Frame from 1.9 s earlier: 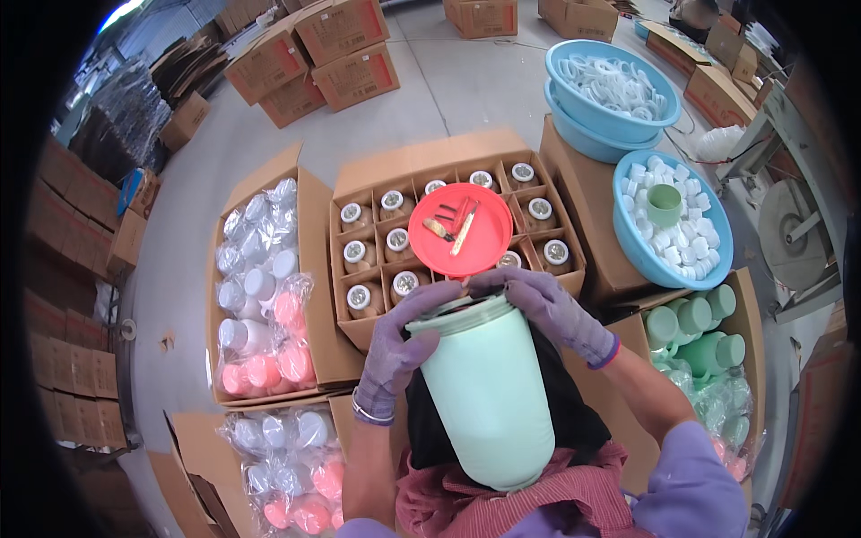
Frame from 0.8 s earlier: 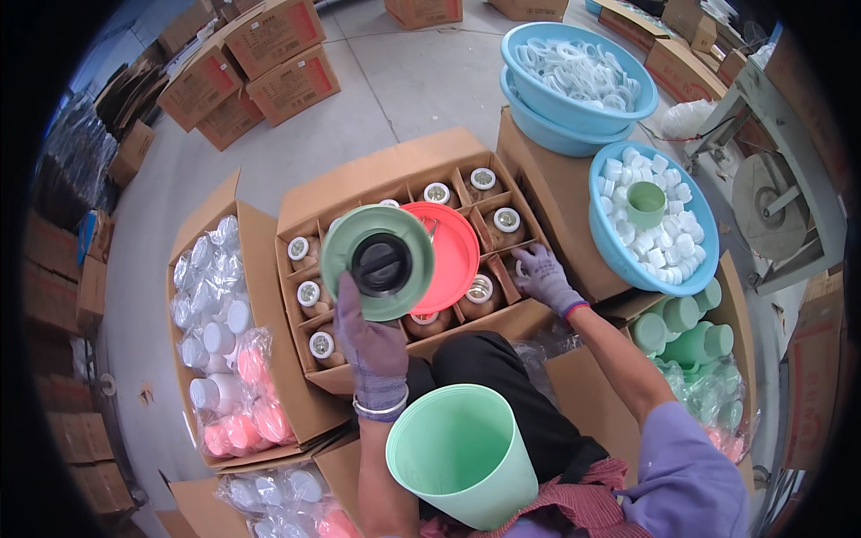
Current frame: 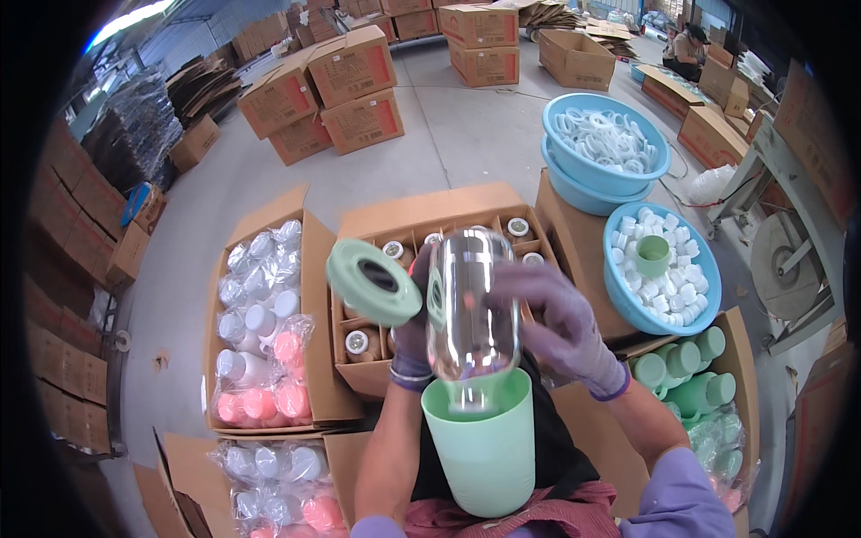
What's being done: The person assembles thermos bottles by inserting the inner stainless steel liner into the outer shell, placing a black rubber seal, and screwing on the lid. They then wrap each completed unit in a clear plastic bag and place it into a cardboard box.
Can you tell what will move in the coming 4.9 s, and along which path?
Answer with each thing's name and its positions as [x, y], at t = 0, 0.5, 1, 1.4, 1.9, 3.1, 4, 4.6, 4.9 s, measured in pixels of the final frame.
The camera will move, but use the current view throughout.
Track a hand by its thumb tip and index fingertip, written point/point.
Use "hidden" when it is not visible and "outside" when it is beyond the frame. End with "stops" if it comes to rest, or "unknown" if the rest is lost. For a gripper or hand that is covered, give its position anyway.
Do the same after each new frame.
mint green thermos shell: [482, 444] [482, 444] [482, 444] [486, 463] [486, 464] [549, 434] [501, 450] [489, 485] [502, 488]
green threaded base with black center: [374, 281] [383, 358] [465, 385] [478, 398] [477, 399] [630, 423] [550, 402] [537, 439] [555, 442]
shiny silver thermos liner: [474, 312] [456, 403] hidden hidden hidden hidden hidden hidden hidden
left hand: [408, 281]/[439, 249] [374, 380]/[378, 347] [444, 414]/[451, 375] [446, 413]/[458, 390] [447, 405]/[458, 390] [512, 463]/[534, 439] [452, 454]/[437, 419] [473, 499]/[480, 454] [485, 498]/[477, 447]
right hand: [509, 346]/[495, 293] [473, 413]/[452, 383] [519, 338]/[505, 336] [504, 362]/[476, 372] [499, 377]/[480, 380] [609, 358]/[578, 379] [568, 412]/[554, 396] [533, 434]/[551, 433] [556, 429]/[568, 449]

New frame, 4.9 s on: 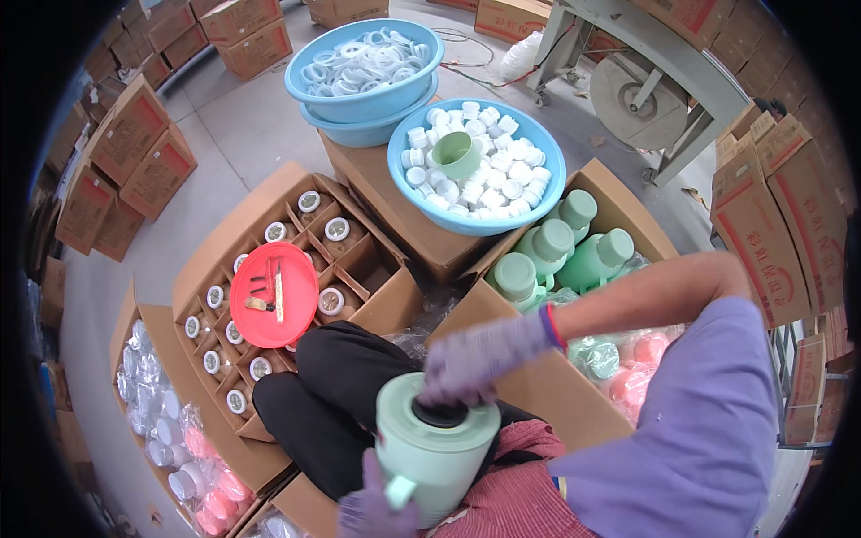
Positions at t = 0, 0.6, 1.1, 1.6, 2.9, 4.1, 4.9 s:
mint green thermos shell: [433, 464] [238, 393] [243, 378] [242, 331] [375, 481] [365, 490] [365, 490]
green threaded base with black center: [439, 410] [189, 430] [184, 421] [188, 380] hidden hidden hidden
white stopper: hidden [390, 293] [327, 302] [354, 259] hidden hidden hidden
green cup lid: [455, 155] [455, 155] [455, 155] [419, 163] [322, 403] [288, 437] [288, 437]
clear plastic bag: hidden hidden hidden hidden hidden [265, 271] [287, 353]
left hand: [406, 498]/[368, 452] [264, 458]/[268, 460] [278, 432]/[286, 431] [270, 400]/[274, 388] [348, 519]/[345, 506] [245, 292]/[272, 289] [274, 421]/[289, 411]
right hand: [428, 401]/[461, 407] [395, 317]/[379, 256] [315, 322]/[298, 270] [428, 196]/[421, 133] [311, 308]/[320, 305] [263, 302]/[266, 253] [343, 286]/[333, 272]

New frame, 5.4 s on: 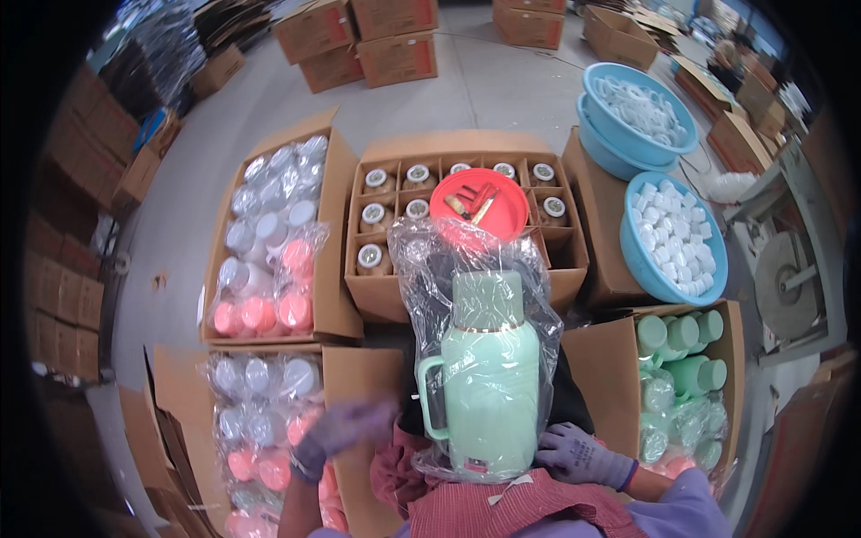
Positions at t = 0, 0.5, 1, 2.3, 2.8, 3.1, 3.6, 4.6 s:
mint green thermos shell: [490, 399] [307, 336] [267, 274] [273, 263] stops
green cup lid: [487, 300] [245, 340] [243, 266] [267, 257] stops
clear plastic bag: [476, 343] [322, 346] [256, 271] [270, 261] stops
gray cup lid: [233, 274] [233, 274] [233, 274] [222, 253] [386, 166] [480, 206] [479, 204] [475, 199]
white thermos shell: [256, 282] [256, 282] [256, 282] [256, 282] [256, 284] [236, 269] [456, 233] [498, 376]
gray threaded base with black center: hidden hidden hidden hidden hidden hidden [490, 122] [508, 296]
left hand: [387, 417]/[396, 407] [301, 393]/[308, 371] [276, 295]/[272, 299] [232, 245]/[205, 253] [252, 293]/[236, 271] [216, 267]/[197, 246] [326, 288]/[353, 280] [467, 306]/[473, 278]
right hand: [546, 470]/[537, 461] [400, 354]/[384, 338] [349, 242]/[326, 222] [342, 236]/[331, 221] [407, 192]/[406, 177] [495, 222]/[494, 190] [532, 144]/[497, 153] [522, 326]/[509, 263]

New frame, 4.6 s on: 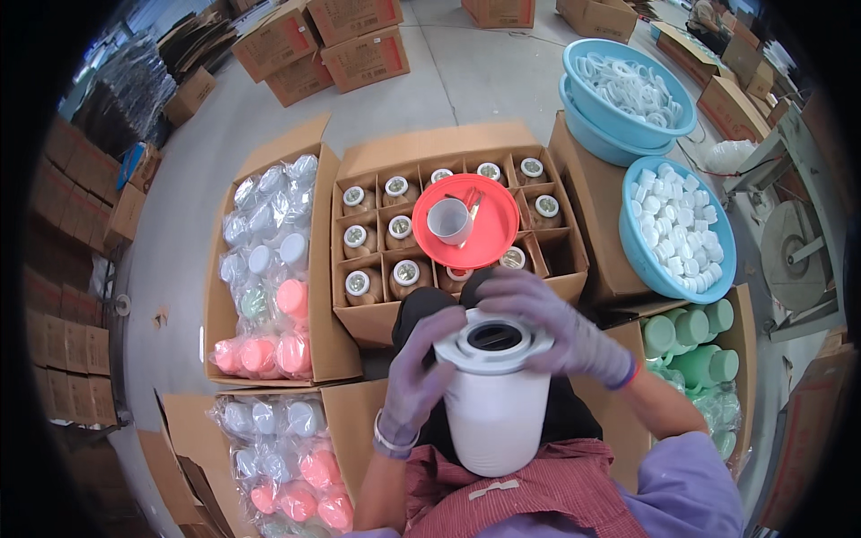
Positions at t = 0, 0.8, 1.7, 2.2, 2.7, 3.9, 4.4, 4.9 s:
gray threaded base with black center: [494, 339] [474, 351] [488, 337] [461, 239] [447, 217] [362, 318] [442, 225] [449, 264]
shiny silver thermos liner: [545, 210] [545, 210] [545, 210] [545, 210] [551, 215] [472, 362] stops
left hand: [449, 358]/[455, 319] [431, 318]/[462, 290] [423, 353]/[434, 299] [447, 235]/[454, 226] [426, 226]/[424, 213] [349, 335]/[355, 307] [445, 277]/[418, 215] [440, 324]/[429, 256]
right hand: [511, 371]/[490, 305] [482, 393]/[481, 373] [530, 351]/[500, 288] [500, 219]/[503, 181] [543, 220]/[544, 201] [476, 371]/[461, 348] [441, 261]/[447, 190] [478, 241]/[449, 262]

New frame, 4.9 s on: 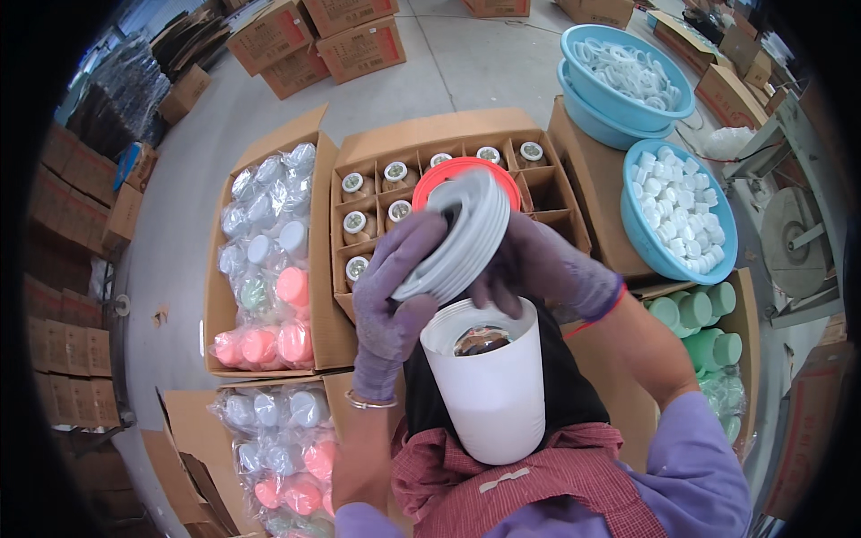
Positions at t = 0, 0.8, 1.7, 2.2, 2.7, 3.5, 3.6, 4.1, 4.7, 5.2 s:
white thermos shell: [488, 387] [493, 408] [496, 462] [545, 352] [530, 349] [537, 345] [523, 366] [491, 411] [455, 417] [329, 315]
gray threaded base with black center: [453, 239] [484, 341] [599, 455] [640, 325] [625, 322] [597, 293] [567, 301] [499, 355] [452, 348] hidden
shiny silver thermos liner: [482, 342] hidden hidden hidden hidden hidden hidden hidden hidden [404, 313]
left hand: [447, 300]/[434, 231] [443, 330]/[469, 313] [500, 389]/[515, 387] [498, 380]/[513, 353] [485, 362]/[506, 326] [481, 378]/[467, 342] [475, 395]/[443, 345] [472, 426]/[444, 394] [408, 415]/[412, 399] [335, 361]/[337, 349]
right hand: [482, 216]/[453, 240] [515, 326]/[475, 313] [574, 481]/[522, 436] [614, 273]/[577, 278] [610, 293]/[583, 276] [577, 267]/[544, 243] [547, 289]/[512, 260] [476, 371]/[458, 345] [535, 308]/[528, 292] [565, 212]/[569, 205]

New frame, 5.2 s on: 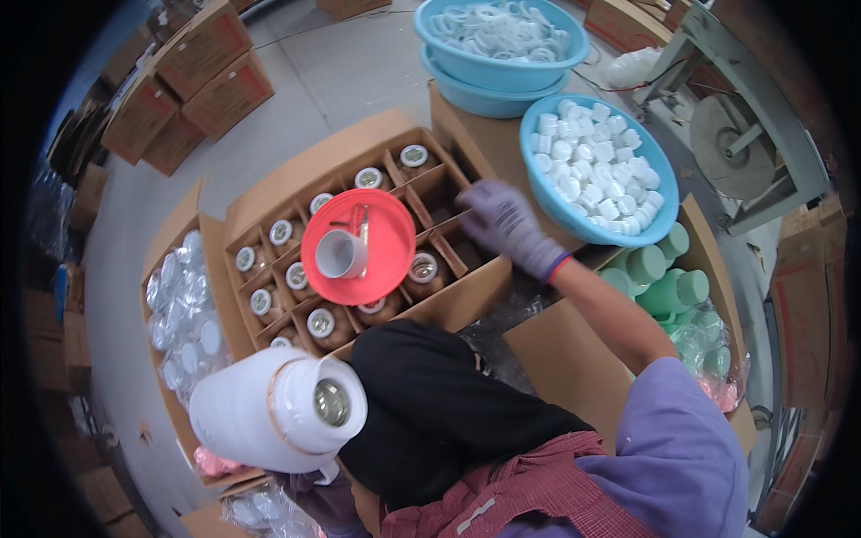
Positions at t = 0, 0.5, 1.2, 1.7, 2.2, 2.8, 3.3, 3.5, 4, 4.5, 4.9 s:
gray cup lid: [340, 254] [340, 254] [340, 254] [341, 253] [329, 323] [405, 384] [401, 396] [391, 390] stops
white thermos shell: [272, 410] [285, 374] [301, 375] [265, 377] [266, 356] [476, 413] stops
shiny silver thermos liner: [331, 401] [347, 348] hidden hidden hidden hidden hidden hidden hidden hidden hidden
white stopper: hidden hidden [379, 348] [311, 304] hidden hidden hidden hidden hidden hidden hidden
clear plastic bag: hidden hidden hidden hidden [174, 375] [174, 375] [174, 375] [179, 361] [96, 373] [92, 314] [314, 233]
left hand: [292, 460]/[287, 450] [269, 453]/[274, 434] [294, 456]/[305, 430] [261, 449]/[268, 412] [257, 438]/[272, 404] [404, 482]/[430, 470] [173, 372]/[176, 374] [190, 356]/[189, 361] [94, 397]/[86, 363] unknown
right hand: [473, 216]/[476, 206] [599, 197]/[595, 181] [343, 380]/[348, 289] [352, 285]/[331, 227] [336, 357]/[285, 287] [362, 388]/[354, 377] [373, 387]/[357, 368] [346, 305]/[352, 312] [294, 329]/[276, 314] [178, 302]/[183, 276] [366, 196]/[385, 196]

